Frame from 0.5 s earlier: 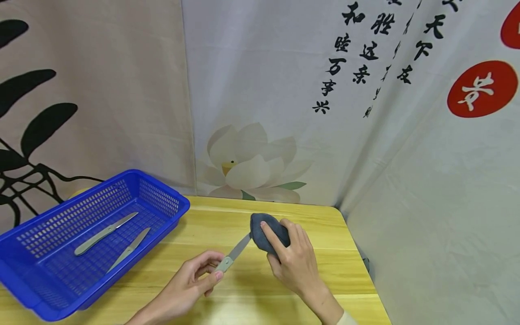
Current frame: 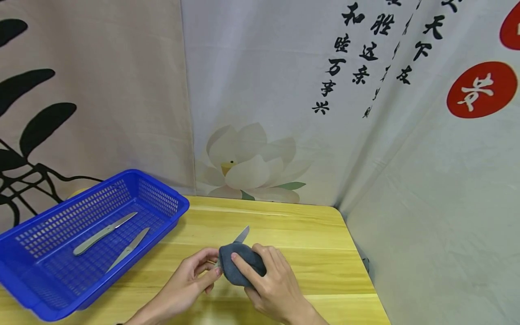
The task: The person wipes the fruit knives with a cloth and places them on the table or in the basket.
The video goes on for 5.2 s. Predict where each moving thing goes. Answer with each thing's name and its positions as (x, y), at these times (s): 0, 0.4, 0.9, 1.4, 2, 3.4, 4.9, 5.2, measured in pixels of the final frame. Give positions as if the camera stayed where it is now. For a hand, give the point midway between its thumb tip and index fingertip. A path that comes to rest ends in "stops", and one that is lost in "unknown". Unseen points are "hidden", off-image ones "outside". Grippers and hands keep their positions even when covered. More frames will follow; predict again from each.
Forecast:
fruit knife with pale green handle: (227, 256) (228, 258) (228, 259) (228, 259) (228, 258) (217, 250) (216, 248) (213, 245)
dark blue-gray cloth: (241, 264) (244, 261) (256, 247) (265, 241) (244, 264) (271, 236) (260, 242) (269, 239)
left hand: (221, 259) (221, 260) (220, 265) (221, 264) (221, 261) (208, 254) (207, 253) (203, 252)
right hand: (234, 264) (237, 262) (249, 247) (258, 243) (237, 265) (266, 239) (253, 245) (262, 242)

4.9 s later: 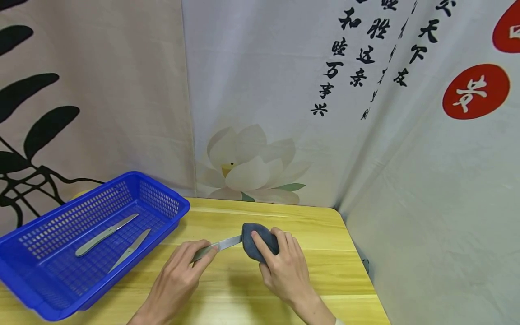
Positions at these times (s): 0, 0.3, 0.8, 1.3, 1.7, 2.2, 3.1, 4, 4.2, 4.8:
dark blue-gray cloth: (260, 242) (269, 239) (238, 255) (247, 252) (263, 246) (263, 245) (249, 252) (261, 249) (244, 258) (246, 256)
right hand: (253, 245) (262, 242) (232, 257) (240, 254) (257, 248) (256, 249) (242, 254) (254, 252) (238, 260) (240, 257)

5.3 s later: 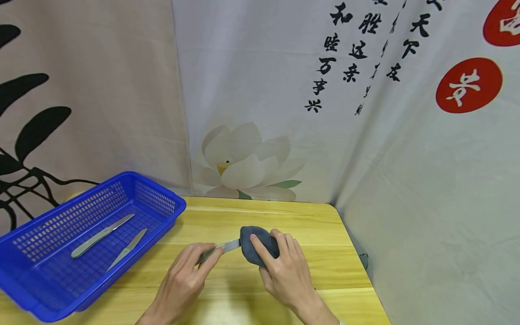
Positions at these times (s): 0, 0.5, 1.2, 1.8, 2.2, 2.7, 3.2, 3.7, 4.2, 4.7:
fruit knife with pale green handle: (220, 248) (219, 245) (214, 249) (217, 249) (211, 245) (159, 214) (123, 203) (116, 216) (126, 240) hidden
dark blue-gray cloth: (259, 246) (272, 241) (238, 255) (249, 250) (267, 239) (277, 245) (284, 248) (289, 252) (292, 252) (308, 258)
left hand: (212, 253) (209, 251) (207, 254) (207, 254) (198, 252) (152, 218) (114, 211) (106, 219) (122, 206) (167, 225)
right hand: (252, 248) (266, 244) (232, 257) (243, 251) (261, 243) (272, 248) (278, 251) (282, 254) (285, 254) (300, 257)

